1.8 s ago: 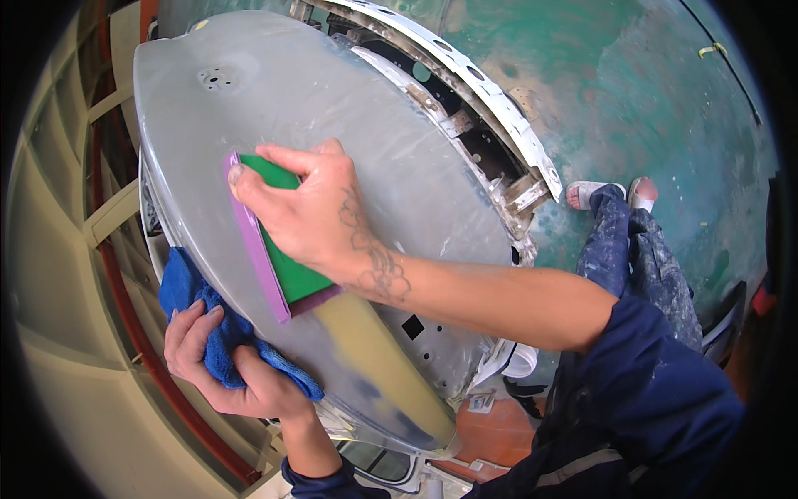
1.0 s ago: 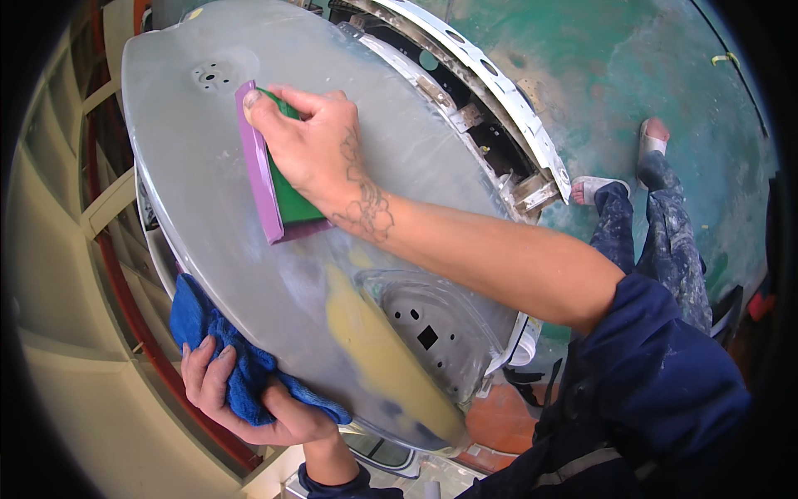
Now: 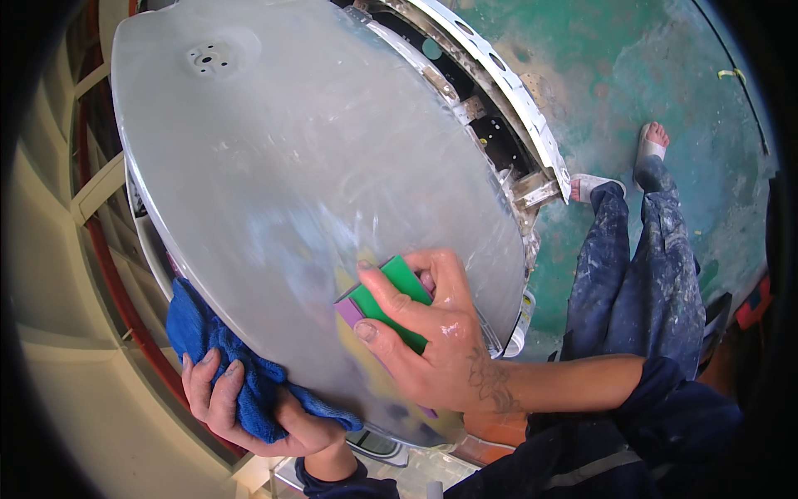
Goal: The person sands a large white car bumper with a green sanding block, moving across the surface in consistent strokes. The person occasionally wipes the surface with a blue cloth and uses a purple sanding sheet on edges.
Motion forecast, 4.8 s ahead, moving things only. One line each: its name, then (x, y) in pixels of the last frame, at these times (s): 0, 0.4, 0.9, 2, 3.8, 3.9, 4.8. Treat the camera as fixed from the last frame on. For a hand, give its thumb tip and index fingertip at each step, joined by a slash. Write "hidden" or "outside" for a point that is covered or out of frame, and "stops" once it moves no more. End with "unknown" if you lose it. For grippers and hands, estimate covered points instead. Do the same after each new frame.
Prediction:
green sanding block with purple sandpaper: (397, 314) (385, 258) (394, 361) (356, 308) (503, 302) (490, 307) (395, 329)
blue cloth: (239, 368) (240, 367) (248, 376) (226, 382) (223, 352) stops
left hand: (278, 397)/(224, 365) (279, 396)/(226, 365) (312, 386)/(226, 376) (260, 384)/(226, 386) (437, 410)/(405, 369) (437, 411)/(404, 372) (403, 448)/(334, 412)
right hand: (367, 331)/(363, 277) (353, 270)/(353, 214) (373, 396)/(379, 325) (329, 335)/(340, 263) (483, 313)/(491, 245) (471, 320)/(478, 249) (373, 328)/(386, 292)

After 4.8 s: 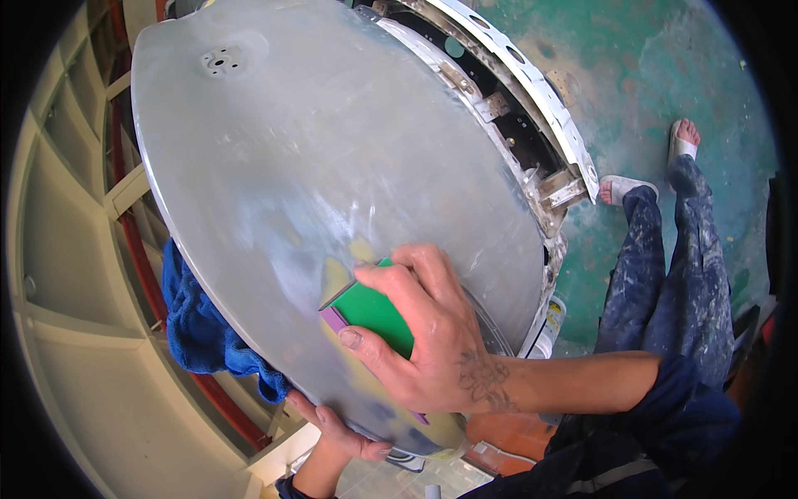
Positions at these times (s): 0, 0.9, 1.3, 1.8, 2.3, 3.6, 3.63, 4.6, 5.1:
green sanding block with purple sandpaper: (374, 322) (364, 298) (370, 351) (333, 307) (332, 346) (260, 194) (257, 198) (368, 289) (359, 232)
left hand: (388, 460)/(311, 409) (395, 455)/(320, 415) (404, 454)/(363, 443) (390, 454)/(322, 418) (396, 453)/(307, 419) (393, 457)/(296, 404) stops
right hand: (350, 319)/(366, 280) (348, 310)/(353, 250) (348, 363)/(346, 299) (327, 349)/(326, 265) (307, 362)/(314, 288) (211, 148)/(272, 130) (214, 136)/(276, 116) (331, 279)/(345, 225) (330, 252)/(341, 197)

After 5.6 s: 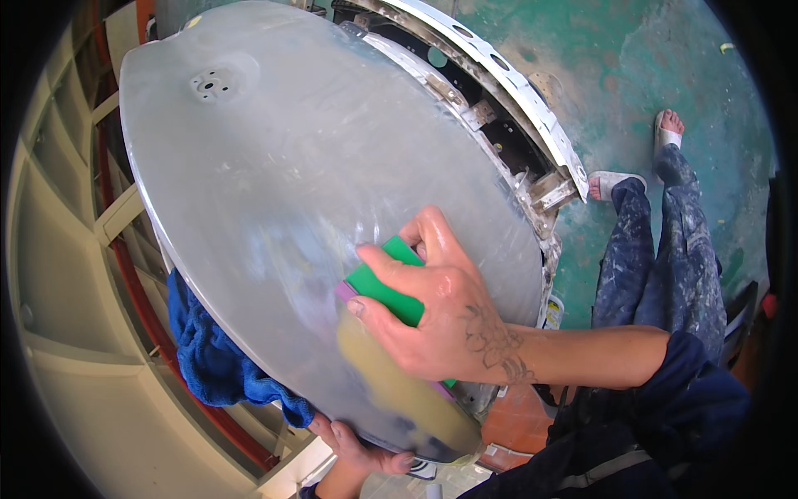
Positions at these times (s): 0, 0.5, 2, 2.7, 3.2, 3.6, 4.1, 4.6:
green sanding block with purple sandpaper: (394, 292) (404, 358) (531, 438) (455, 407) (485, 418) (454, 388) (516, 464) (544, 450)
blue cloth: (221, 359) (221, 359) (211, 364) (366, 469) (363, 458) (368, 463) (364, 469) (342, 448)
left hand: (414, 462)/(328, 422) (416, 466)/(313, 415) (289, 390)/(185, 352) (461, 488)/(444, 498) (452, 491)/outside (457, 486)/(353, 496) (450, 490)/(348, 491) (408, 465)/(377, 469)
right hand: (364, 290)/(366, 244) (382, 385)/(362, 326) (520, 466)/(519, 439) (450, 448)/(442, 404) (469, 455)/(463, 422) (442, 437)/(442, 386) (486, 486)/(491, 454) (527, 479)/(530, 445)

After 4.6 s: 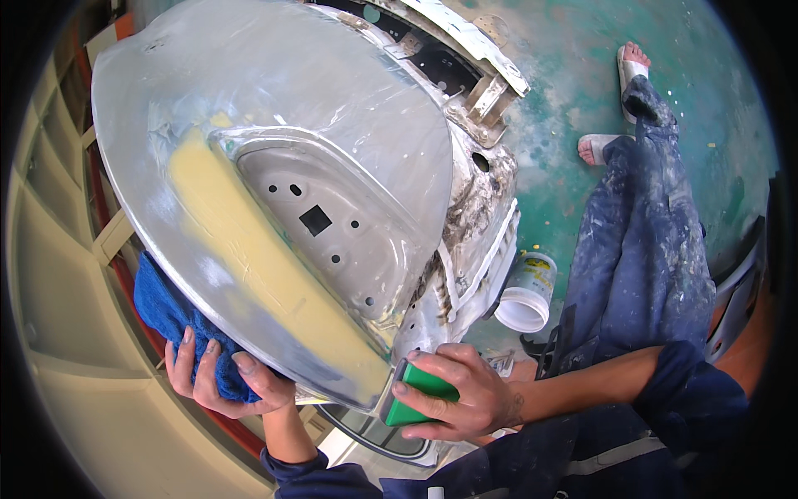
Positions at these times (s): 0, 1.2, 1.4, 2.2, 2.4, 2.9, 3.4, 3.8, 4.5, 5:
green sanding block with purple sandpaper: (419, 394) (330, 328) (350, 343) (270, 274) (289, 273) (242, 208) (249, 211) (251, 205) (257, 211) (280, 227)
blue cloth: (190, 324) (199, 364) (196, 367) (185, 360) (194, 355) (169, 308) (173, 314) (175, 322) (171, 320) (183, 332)
left hand: (239, 357)/(206, 350) (257, 387)/(238, 381) (259, 388)/(240, 380) (243, 371)/(222, 361) (239, 360)/(224, 357) (202, 313)/(208, 323) (206, 311)/(206, 311) (209, 316)/(203, 313) (207, 319)/(192, 310) (210, 330)/(189, 315)
right hand: (398, 430)/(391, 379) (307, 367)/(313, 285) (322, 375)/(328, 298) (245, 302)/(260, 229) (259, 299)/(271, 228) (230, 245)/(244, 173) (230, 232)/(242, 171) (235, 235)/(246, 173) (241, 243)/(253, 181) (260, 255)/(268, 191)

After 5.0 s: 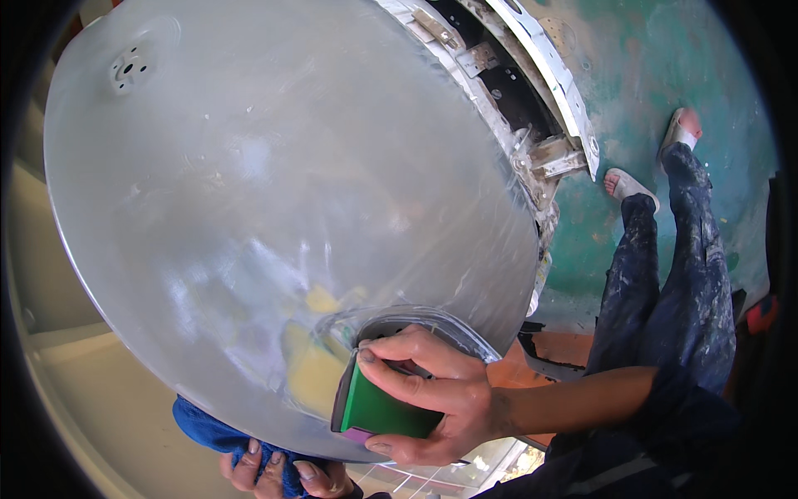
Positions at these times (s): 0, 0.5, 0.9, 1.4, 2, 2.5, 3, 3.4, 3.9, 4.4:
green sanding block with purple sandpaper: (389, 402) (363, 370) (492, 435) (606, 360) (546, 416) (505, 471) (476, 459) (396, 411) (384, 401) (416, 418)
blue cloth: (237, 443) (238, 415) (175, 393) (405, 363) (302, 453) (300, 445) stops
left hand: (291, 466)/(261, 455) (292, 462)/(216, 448) (227, 450)/(156, 427) (480, 447)/(477, 448) (391, 497)/outside (449, 496)/(367, 487) (432, 485)/(359, 472) (426, 475)/(354, 461) (425, 470)/(359, 457) (419, 469)/(346, 455)
right hand: (366, 430)/(357, 354) (358, 403)/(347, 320) (482, 445)/(469, 411) (594, 351)/(583, 324) (540, 424)/(542, 375) (482, 482)/(481, 448) (452, 471)/(453, 436) (372, 423)/(369, 367) (363, 413)/(359, 351) (393, 428)/(392, 375)

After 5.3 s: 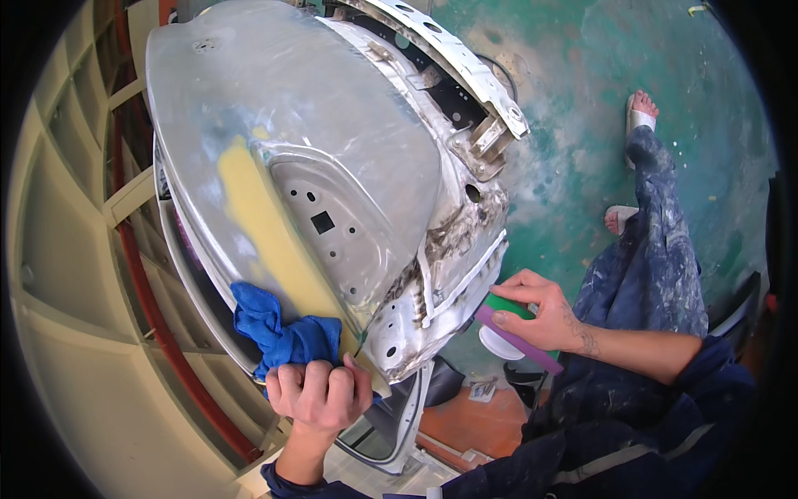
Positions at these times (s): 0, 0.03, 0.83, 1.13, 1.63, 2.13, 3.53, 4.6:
green sanding block with purple sandpaper: (514, 329) (505, 326) (385, 321) (391, 315) (364, 275) (378, 294) (358, 235) (405, 288)
blue cloth: (284, 332) (283, 325) (294, 357) (293, 350) (286, 354) (290, 354) (300, 337) (315, 338)
left hand: (333, 362)/(328, 386) (326, 351)/(320, 374) (306, 368)/(298, 375) (305, 362)/(295, 375) (302, 370)/(256, 352) (305, 375)/(269, 354) (330, 374)/(275, 343) (337, 353)/(313, 368)
right hand: (498, 323)/(492, 291) (486, 322)/(483, 287) (362, 328)/(364, 291) (366, 315)/(366, 278) (345, 284)/(350, 246) (356, 294)/(359, 255) (341, 243)/(351, 199) (386, 277)/(393, 240)

